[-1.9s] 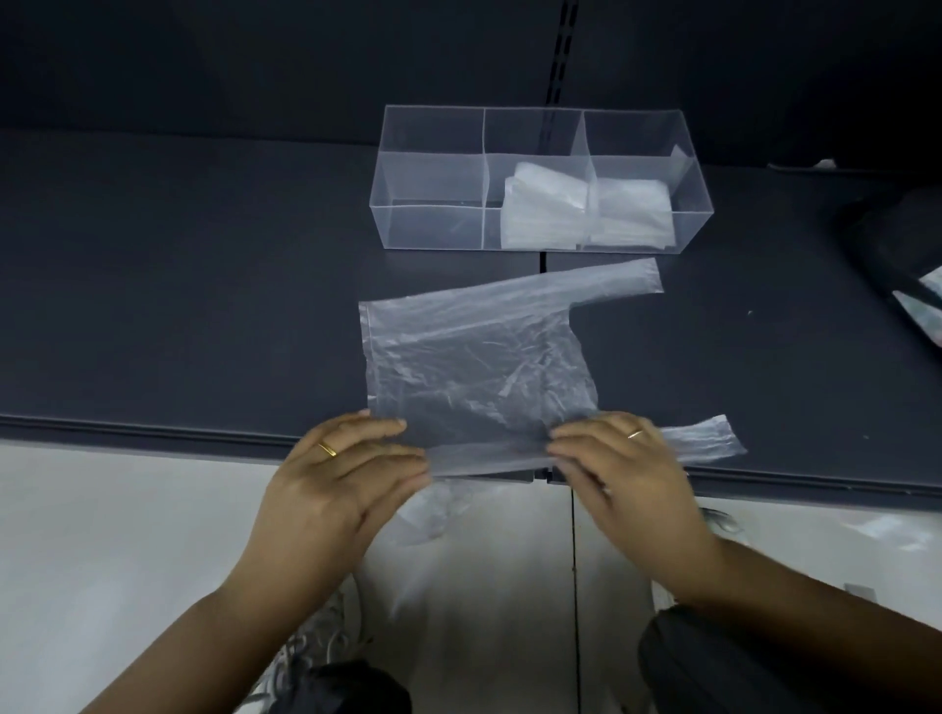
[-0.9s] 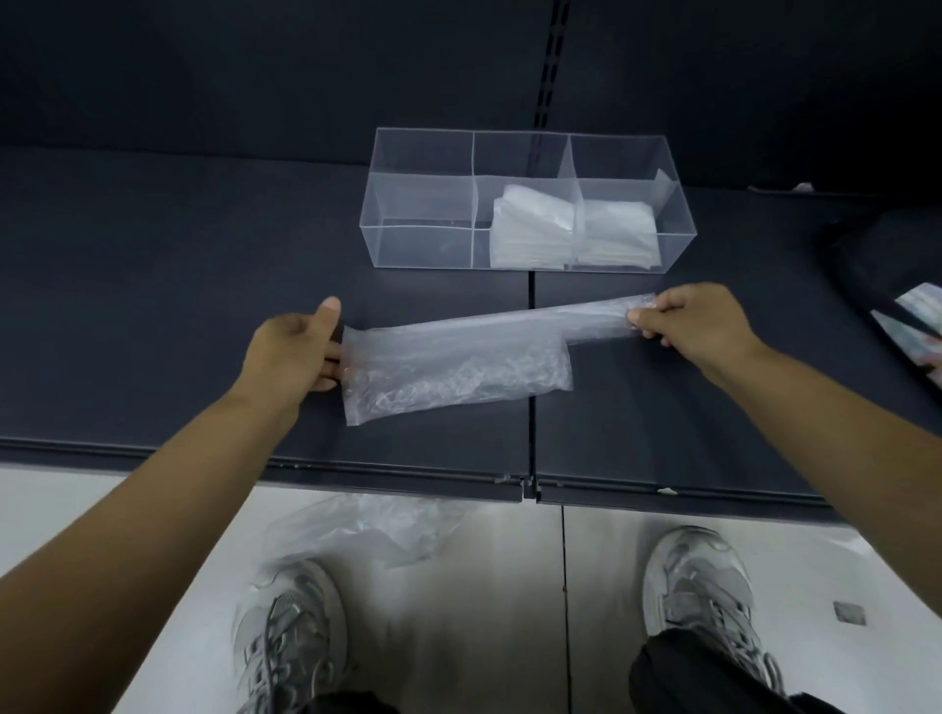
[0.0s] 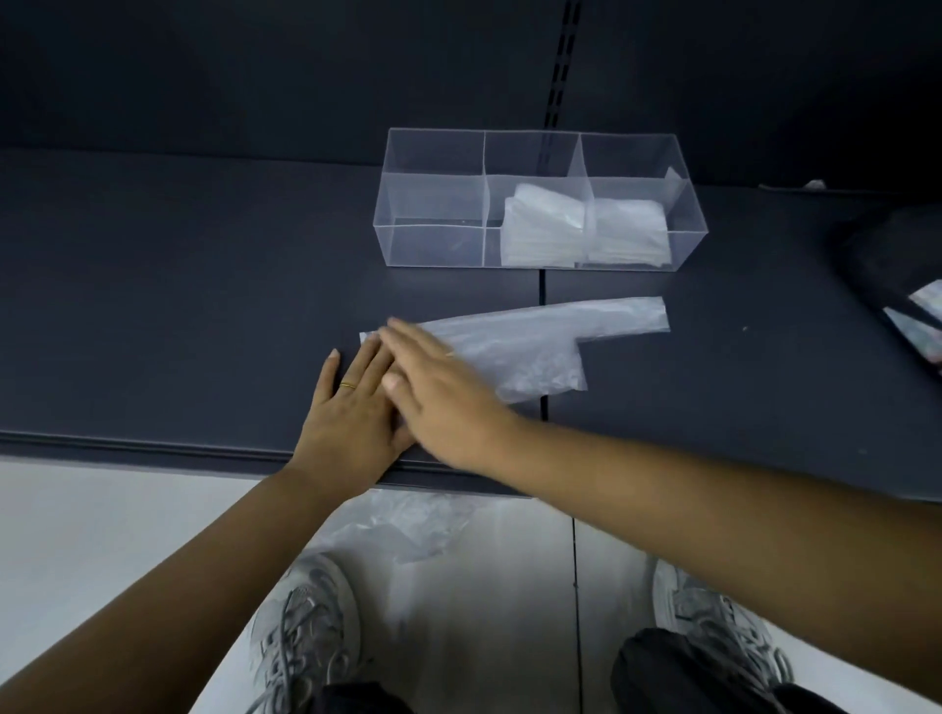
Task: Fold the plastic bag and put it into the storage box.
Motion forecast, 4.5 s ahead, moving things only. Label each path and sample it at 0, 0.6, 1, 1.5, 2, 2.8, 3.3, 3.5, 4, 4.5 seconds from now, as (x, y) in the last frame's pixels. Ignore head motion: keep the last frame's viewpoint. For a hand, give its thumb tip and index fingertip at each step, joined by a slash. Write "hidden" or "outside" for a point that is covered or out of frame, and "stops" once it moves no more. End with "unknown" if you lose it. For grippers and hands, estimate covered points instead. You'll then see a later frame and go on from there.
translucent plastic bag: (508, 350) (496, 361) (507, 354) (515, 368) (504, 365) (531, 363) (522, 367) (535, 395) (535, 417) (552, 433)
left hand: (427, 408)/(402, 339) (440, 413)/(411, 322) (505, 439)/(494, 369) (458, 413)/(466, 404) (374, 348)/(379, 348) (503, 427)/(480, 363) (499, 428)/(474, 370) (496, 433)/(479, 356) (606, 530)/(604, 434) (617, 546)/(610, 453)
right hand: (391, 371)/(387, 325) (591, 361)/(595, 315) (574, 388)/(576, 396) (567, 395)/(554, 389) (564, 345)/(575, 366) (576, 380)/(586, 316) (661, 351)/(666, 352) (674, 424)/(672, 408) (706, 502)/(746, 540) (729, 533)/(740, 554)

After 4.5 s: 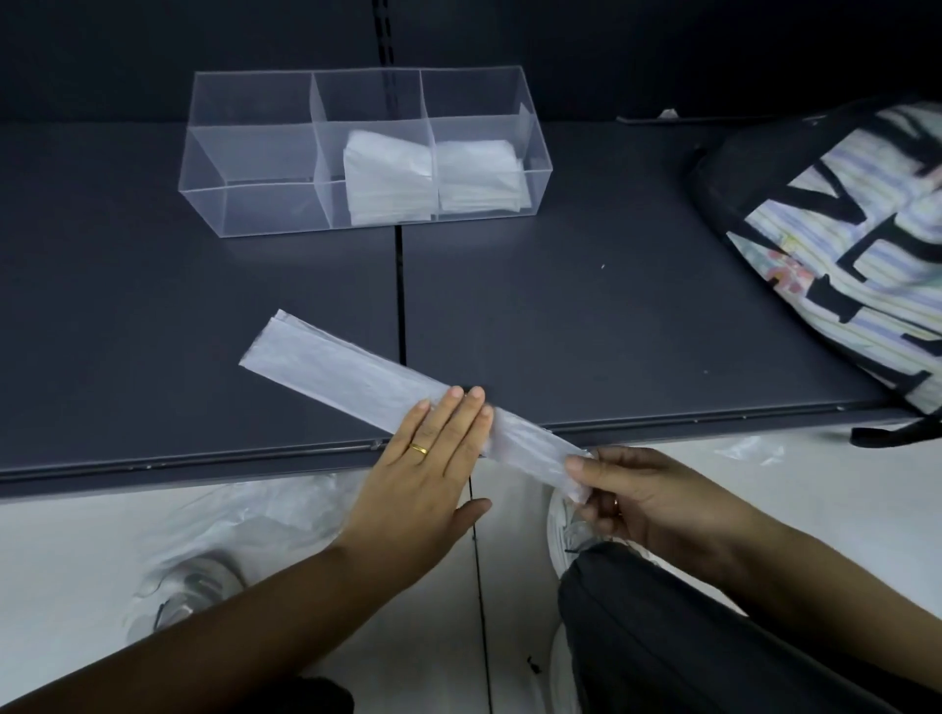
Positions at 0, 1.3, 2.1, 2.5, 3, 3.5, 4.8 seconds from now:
translucent plastic bag: (400, 397) (398, 394) (381, 379) (379, 362) (372, 358) (378, 361) (390, 157)
left hand: (489, 497)/(476, 408) (367, 310)/(376, 314) (401, 436)/(426, 405) (365, 351)/(367, 394) (313, 336)/(335, 341) (379, 376)/(360, 304) (303, 231)/(284, 183)
right hand: (564, 470)/(575, 488) (445, 420)/(443, 422) (457, 393)/(454, 358) (400, 383)/(400, 361) (398, 361)/(403, 348) (384, 362)/(394, 348) (402, 150)/(410, 142)

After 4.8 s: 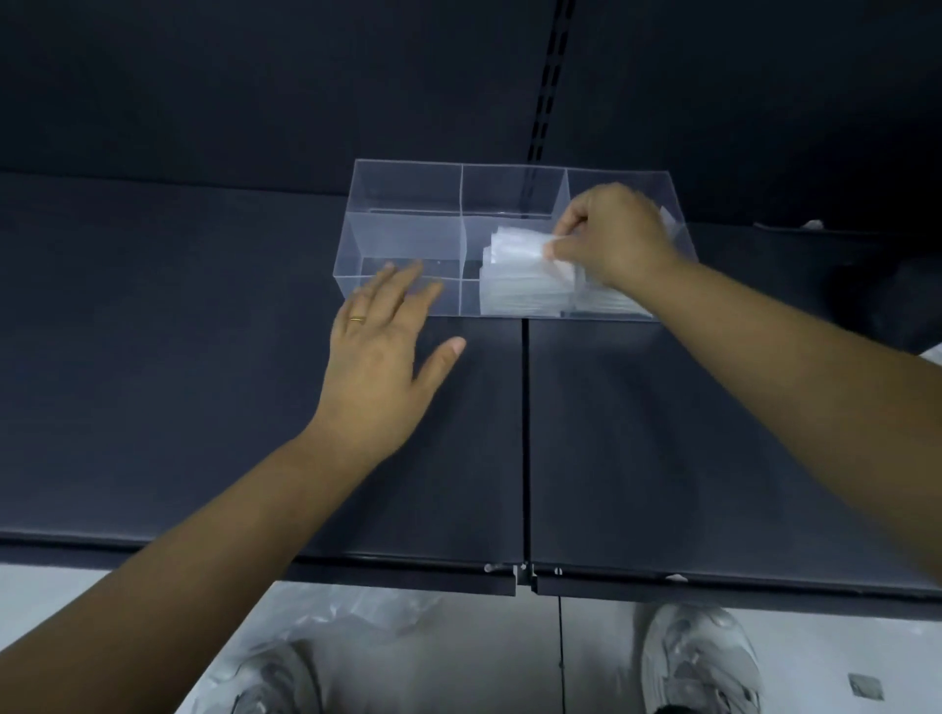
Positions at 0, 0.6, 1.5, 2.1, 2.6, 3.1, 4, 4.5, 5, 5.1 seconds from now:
translucent plastic bag: (525, 250) (499, 268) (533, 250) stops
translucent plastic bag: (346, 612) (346, 612) (368, 646) (418, 482) (511, 406) (533, 390) (518, 528) (417, 471) (420, 466) (435, 455)
left hand: (454, 334)/(437, 280) (452, 371)/(419, 286) (319, 631)/(312, 638) (328, 393)/(339, 443) (342, 363)/(344, 350) (526, 554)/(501, 456) (453, 410)/(448, 366) (337, 348)/(334, 379) (332, 346)/(334, 369) (341, 342)/(340, 367)
right hand: (543, 248)/(552, 241) (484, 292)/(499, 284) (422, 669)/(427, 651) (585, 466)/(572, 498) (689, 330)/(685, 367) (587, 540)/(587, 391) (489, 366)/(537, 386) (646, 360)/(619, 372) (651, 376)/(635, 392) (645, 362)/(650, 364)

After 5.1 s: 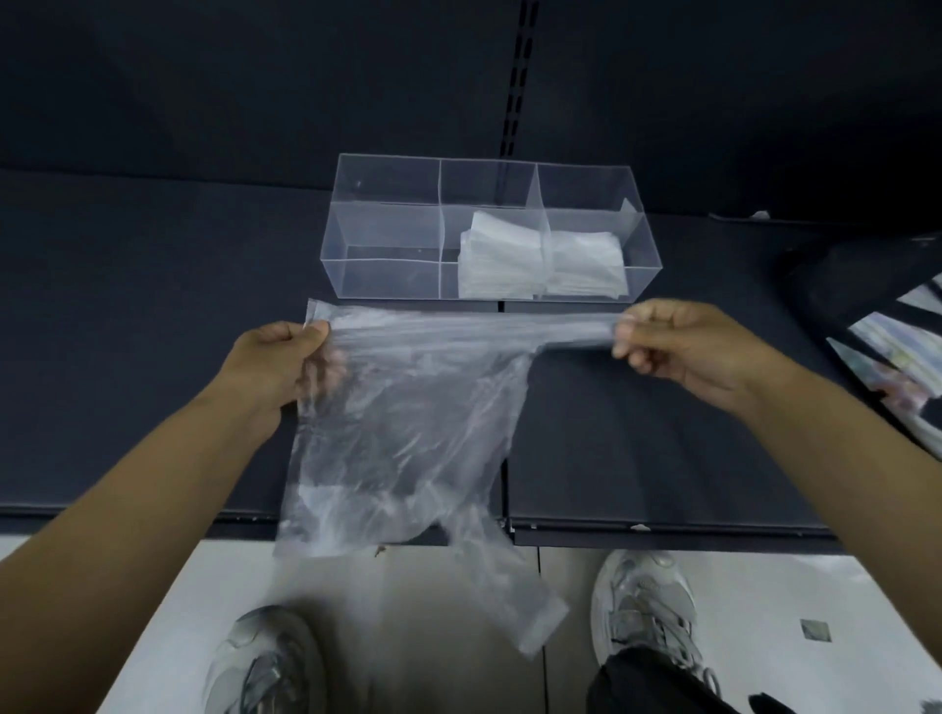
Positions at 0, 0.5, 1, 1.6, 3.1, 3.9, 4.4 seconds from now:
translucent plastic bag: (419, 427) (428, 416) (449, 408) (447, 432) (445, 400) (479, 389) (453, 403)
left hand: (329, 322)/(329, 345) (326, 430)/(308, 399) (377, 492)/(348, 431) (385, 562)/(401, 536) (370, 445)/(382, 410) (402, 469)/(359, 387) (410, 471)/(372, 372)
right hand: (608, 333)/(613, 335) (575, 458)/(564, 504) (661, 460)/(664, 453) (464, 543)/(446, 506) (589, 350)/(605, 367) (387, 412)/(395, 350) (536, 420)/(542, 378)

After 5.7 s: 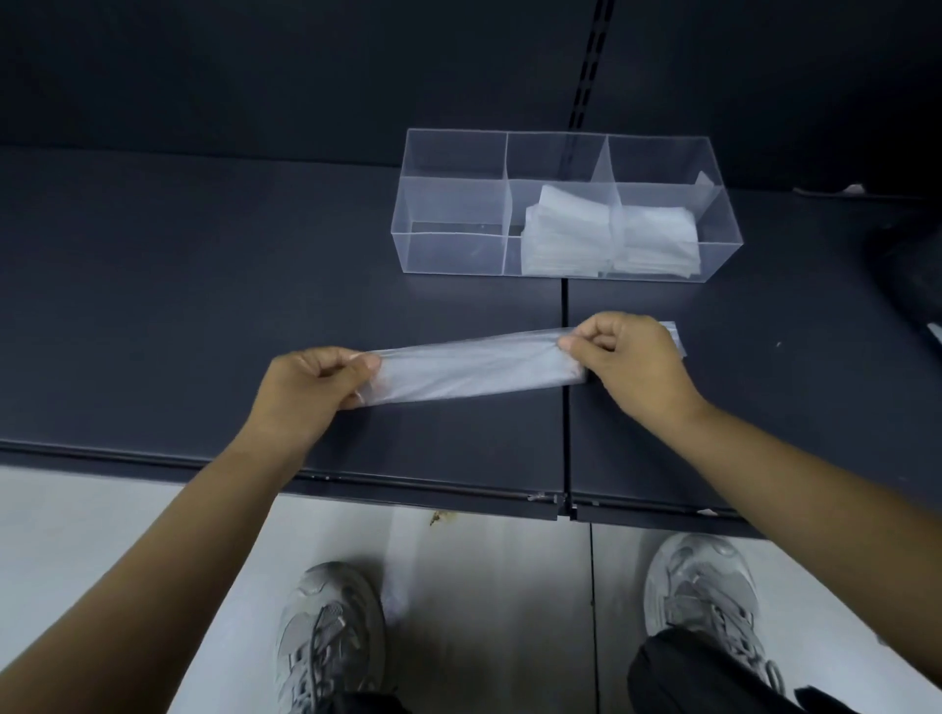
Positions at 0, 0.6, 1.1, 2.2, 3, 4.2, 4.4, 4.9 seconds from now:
translucent plastic bag: (500, 365) (507, 356) (514, 358) (526, 378) (541, 399) (528, 388) stops
left hand: (374, 356)/(382, 368) (445, 427)/(411, 354) (445, 428)/(413, 356) (495, 422)/(471, 345) (628, 483)/(633, 391) (597, 496)/(580, 407) (576, 493)/(551, 402) (540, 423)/(550, 399)
right hand: (560, 338)/(568, 356) (543, 331)/(545, 301) (547, 417)/(554, 331) (678, 396)/(695, 386) (669, 489)/(663, 468) (578, 436)/(583, 434) (568, 431)/(575, 428) (594, 376)/(593, 358)

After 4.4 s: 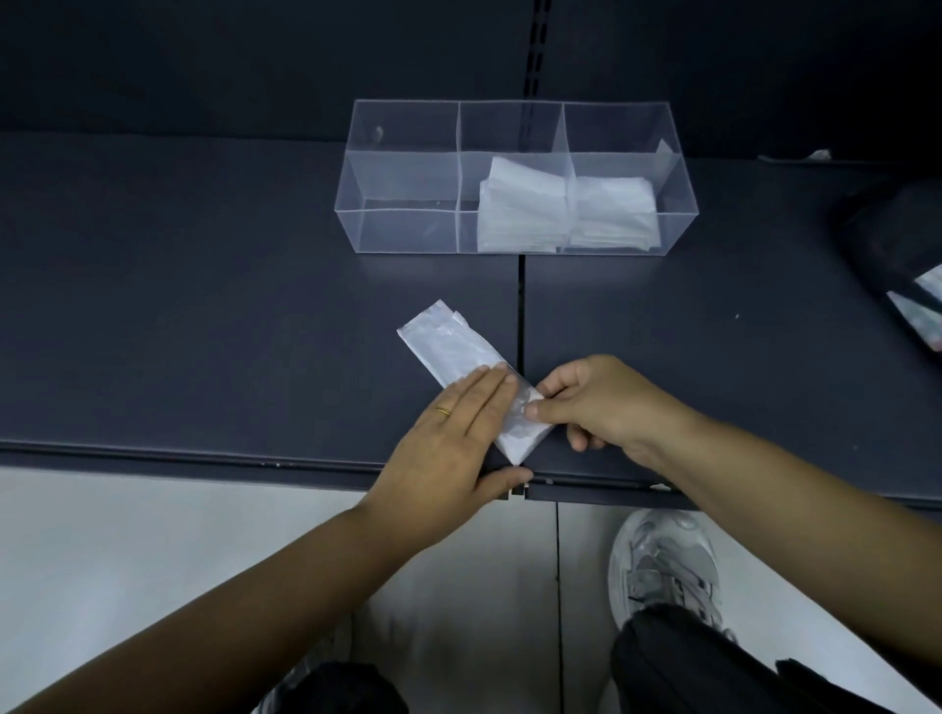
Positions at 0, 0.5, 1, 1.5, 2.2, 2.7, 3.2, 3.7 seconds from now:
translucent plastic bag: (471, 364) (469, 365) (468, 370) (480, 379) (471, 376) (480, 392) (615, 191) (604, 187)
left hand: (528, 472)/(504, 381) (486, 403)/(500, 379) (442, 356)/(468, 359) (463, 390)/(462, 355) (487, 410)/(435, 331) (505, 407)/(512, 309) (457, 235)/(465, 229) (470, 263)/(432, 187)
right hand: (521, 410)/(529, 407) (541, 353)/(541, 335) (493, 380)/(500, 379) (508, 380)/(511, 377) (505, 374)/(517, 381) (503, 385)/(497, 375) (654, 164)/(656, 169) (614, 174)/(610, 175)

